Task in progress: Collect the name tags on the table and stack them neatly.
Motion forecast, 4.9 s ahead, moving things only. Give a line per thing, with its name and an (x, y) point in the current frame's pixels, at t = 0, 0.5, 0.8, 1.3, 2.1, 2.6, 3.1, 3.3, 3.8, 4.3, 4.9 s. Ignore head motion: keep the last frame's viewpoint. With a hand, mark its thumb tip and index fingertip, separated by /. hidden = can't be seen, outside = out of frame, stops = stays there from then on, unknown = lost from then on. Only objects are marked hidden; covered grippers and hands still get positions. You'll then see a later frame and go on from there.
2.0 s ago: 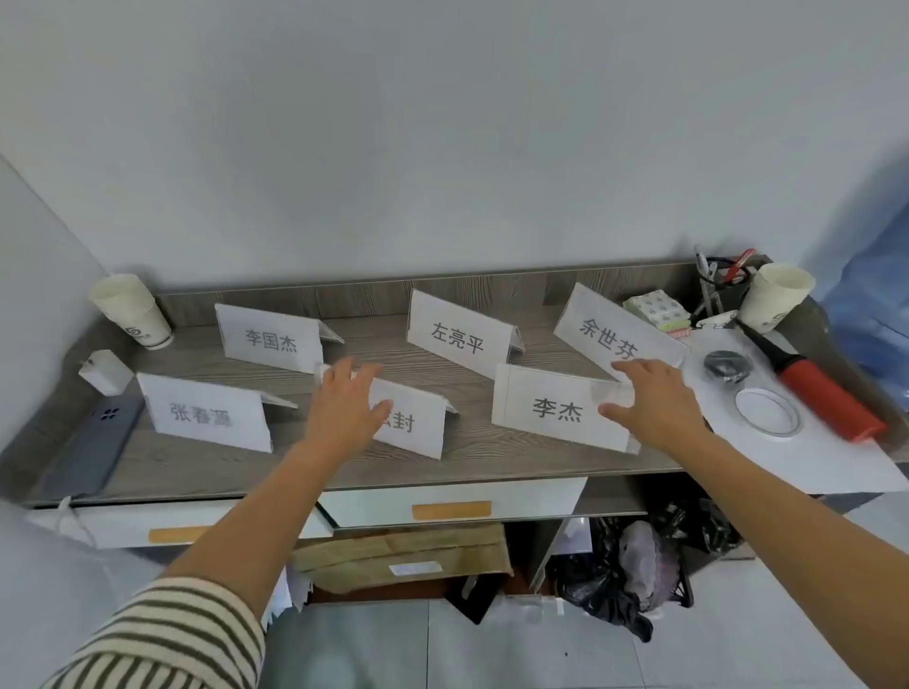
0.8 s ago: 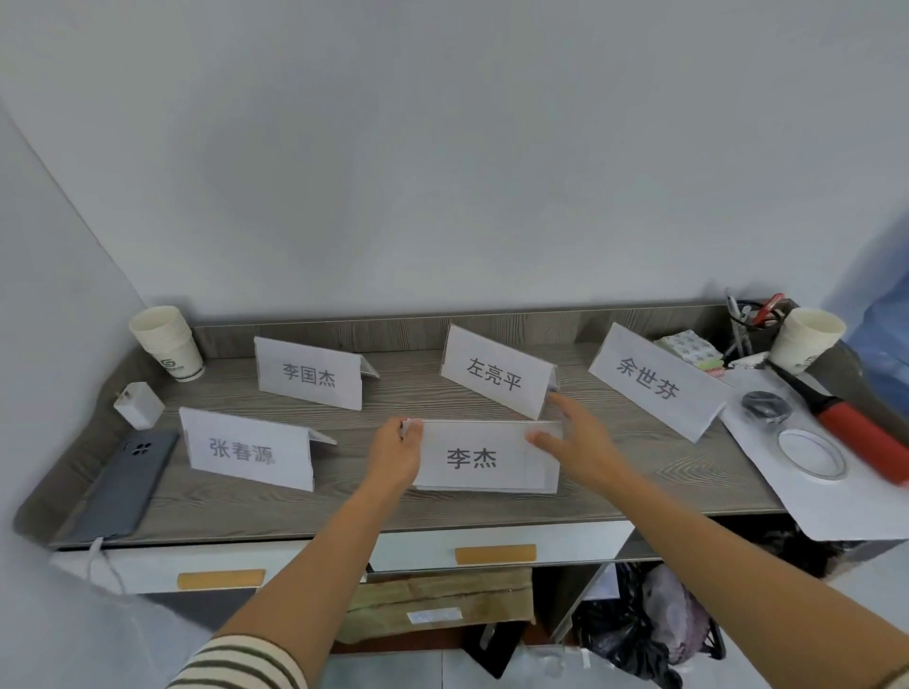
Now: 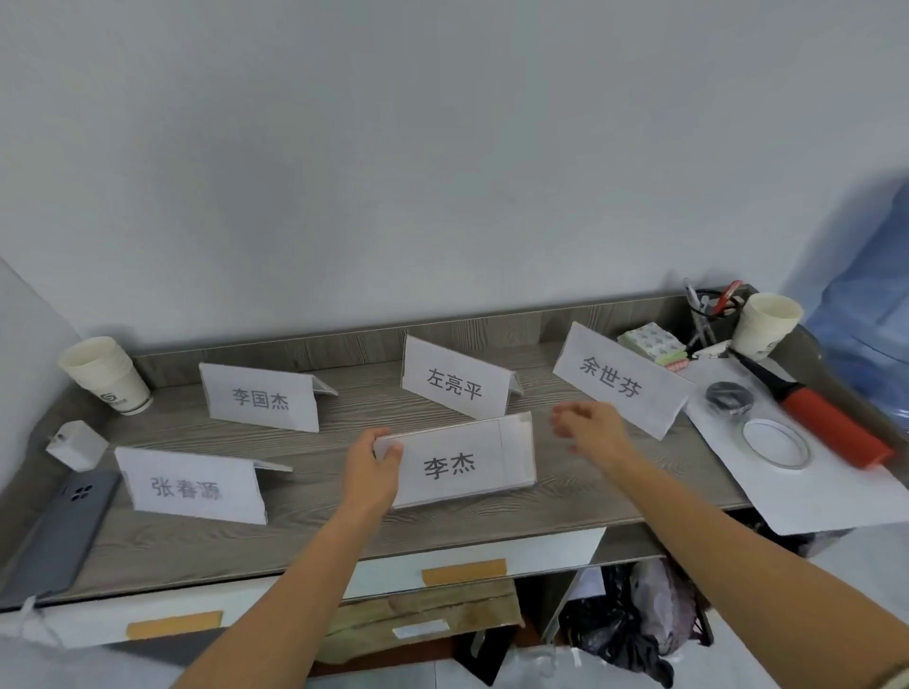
white name tag 左亮平: (457, 381) (477, 353) (483, 396) (471, 437) (470, 445) hidden hidden hidden hidden hidden hidden
white name tag 余世芬: (618, 379) (618, 379) (618, 379) (618, 379) (494, 384) (461, 442) (466, 440) (466, 439) (469, 441) hidden hidden
white name tag 张春源: (192, 486) (192, 486) (192, 486) (192, 486) (192, 486) (192, 486) (208, 490) (206, 488) (370, 389) (471, 427) (460, 429)
left hand: (396, 440)/(392, 432) (382, 415)/(391, 425) (354, 406)/(385, 422) (401, 406)/(408, 423) (374, 404)/(403, 418) (390, 402)/(401, 417) (220, 474)/(242, 416) (211, 489)/(224, 451) (380, 372)/(365, 356) (485, 408)/(479, 387) (289, 455)/(279, 453)
right hand: (557, 418)/(548, 409) (512, 351)/(505, 351) (522, 382)/(506, 381) (535, 399)/(529, 377) (560, 378)/(547, 359) (495, 402)/(496, 374) (498, 402)/(514, 361) (497, 402)/(515, 370) (495, 441)/(530, 375) (519, 455)/(518, 389) (371, 332)/(369, 311)

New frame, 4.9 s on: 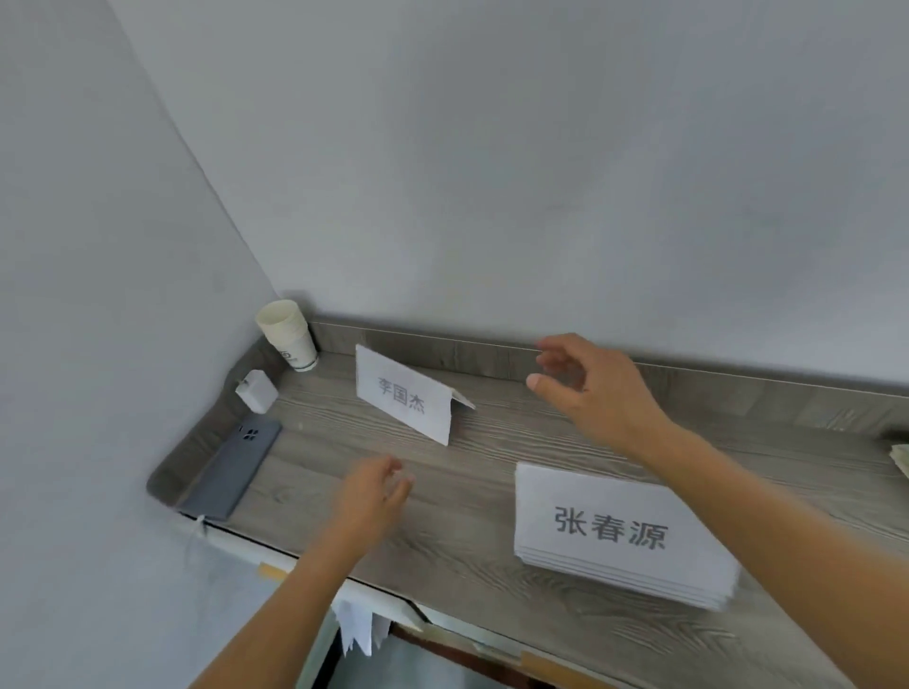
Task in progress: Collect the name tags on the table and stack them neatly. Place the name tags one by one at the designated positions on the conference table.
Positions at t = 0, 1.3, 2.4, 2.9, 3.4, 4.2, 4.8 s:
white name tag 李国杰: (403, 395) (602, 477) (615, 505) outside hidden hidden hidden
left hand: (411, 476)/(403, 465) (441, 459)/(446, 443) (542, 409)/(547, 444) outside unknown
right hand: (527, 380)/(530, 349) (704, 471)/(677, 447) (721, 474)/(716, 466) outside unknown

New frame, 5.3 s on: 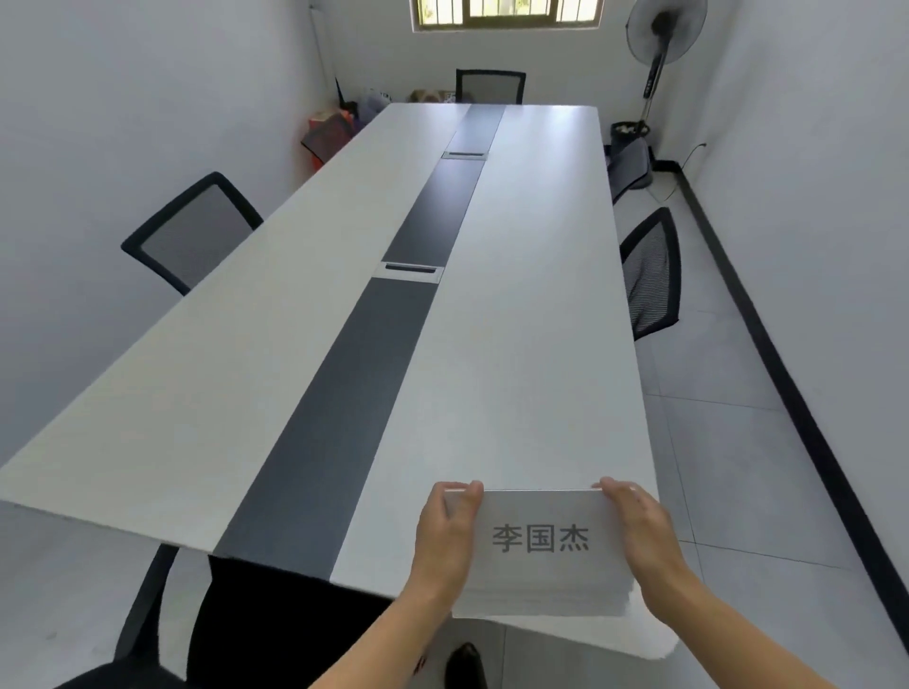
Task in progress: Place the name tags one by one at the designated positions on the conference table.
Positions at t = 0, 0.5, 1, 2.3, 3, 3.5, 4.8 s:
white name tag 张春源: (571, 487) (571, 487) (571, 487) (571, 487) (571, 487) (571, 487) (446, 409)
white name tag 李国杰: (540, 540) (517, 439) (517, 442) (358, 337) (366, 327) stops
left hand: (478, 478)/(478, 490) (494, 433)/(472, 403) (482, 440)/(469, 409) (325, 444)/(299, 437) (324, 444)/(300, 441) (324, 445)/(300, 440) (408, 381)/(417, 392)
right hand: (601, 477)/(588, 495) (560, 399)/(555, 416) (556, 435)/(554, 411) (381, 333)/(379, 327) (385, 327)/(374, 301) (411, 330)/(413, 314) (555, 418)/(556, 388)

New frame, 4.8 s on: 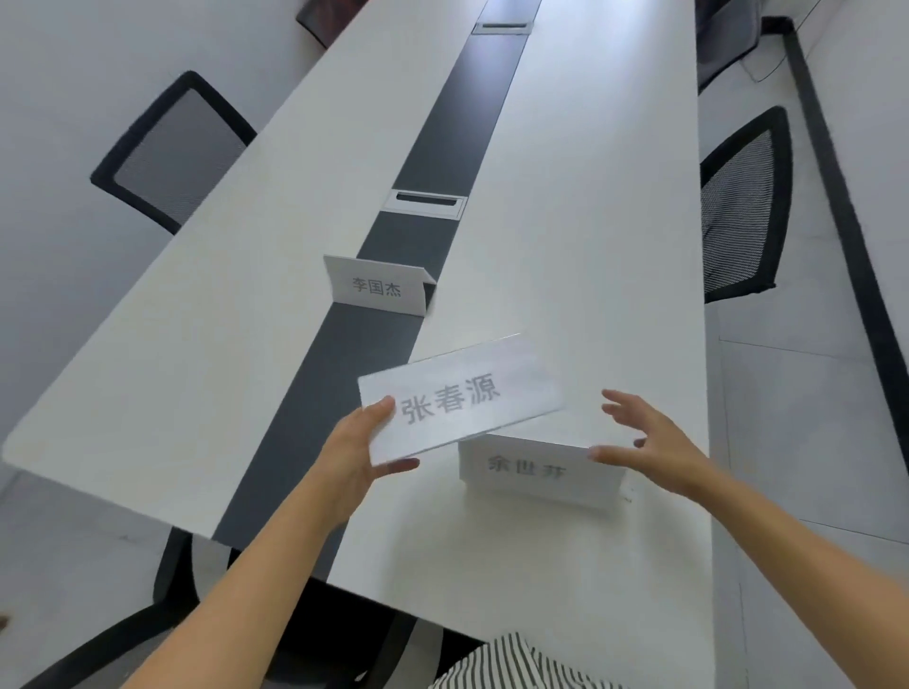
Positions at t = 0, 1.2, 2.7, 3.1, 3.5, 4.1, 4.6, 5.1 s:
white name tag 余世芬: (537, 472) (200, 670) outside outside outside outside (44, 119) (174, 108)
white name tag 张春源: (457, 398) outside outside outside outside outside (106, 132) (216, 106)
left hand: (397, 402)/(412, 406) outside outside outside outside outside outside (114, 30)/(125, 38)
right hand: (589, 452)/(595, 395) (256, 618)/(245, 607) outside outside outside outside (53, 135)/(50, 127) (167, 117)/(181, 122)

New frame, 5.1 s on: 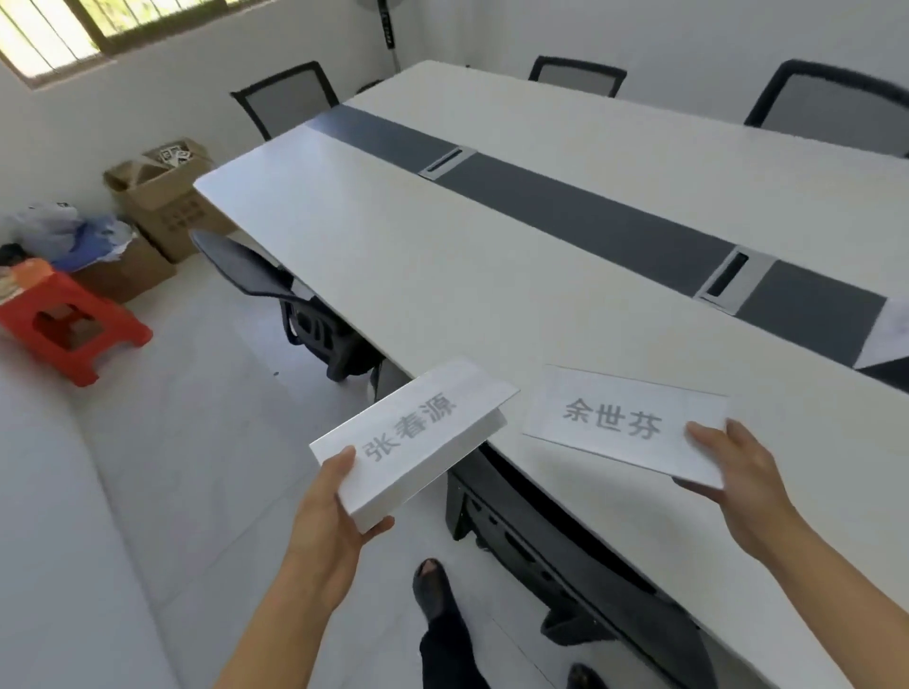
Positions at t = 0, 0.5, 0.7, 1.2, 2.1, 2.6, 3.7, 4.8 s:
white name tag 余世芬: (623, 422) (619, 360) (629, 362) (650, 356) (680, 312) (678, 296) hidden hidden
white name tag 张春源: (413, 432) (441, 309) (473, 308) (498, 308) (491, 316) (467, 309) (110, 314) (196, 158)
left hand: (354, 453)/(370, 446) (401, 301)/(412, 308) (435, 298)/(446, 306) (464, 292)/(474, 302) (458, 300)/(465, 312) (429, 294)/(438, 306) (58, 323)/(84, 329) (187, 139)/(199, 149)
right hand: (688, 425)/(684, 415) (635, 346)/(658, 352) (641, 352)/(666, 348) (691, 351)/(705, 329) (664, 310)/(694, 272) (641, 274)/(656, 246) (135, 283)/(157, 289) (193, 151)/(211, 158)

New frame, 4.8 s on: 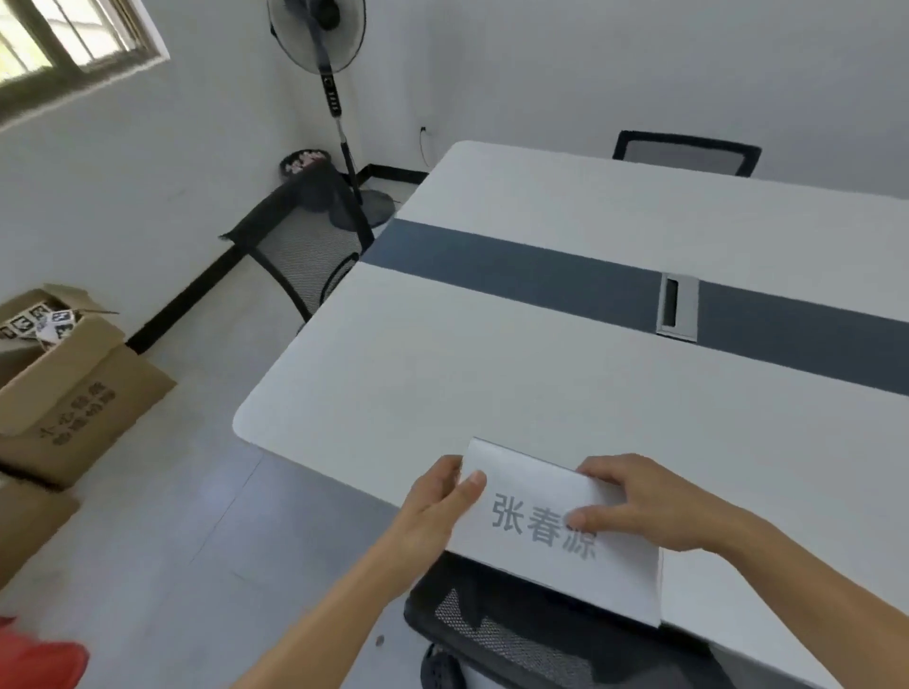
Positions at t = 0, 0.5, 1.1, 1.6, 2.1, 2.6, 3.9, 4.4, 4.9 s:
white name tag 张春源: (551, 527) (634, 380) (623, 352) (628, 328) (630, 334) (630, 334) hidden hidden hidden
left hand: (478, 470)/(491, 474) (498, 412)/(480, 392) (506, 431)/(477, 411) (506, 430)/(476, 410) (504, 430)/(478, 403) (500, 548)/(503, 552) unknown
right hand: (565, 523)/(569, 506) (653, 375)/(664, 364) (623, 372)/(633, 332) (626, 337)/(634, 308) (661, 393)/(658, 391) outside unknown

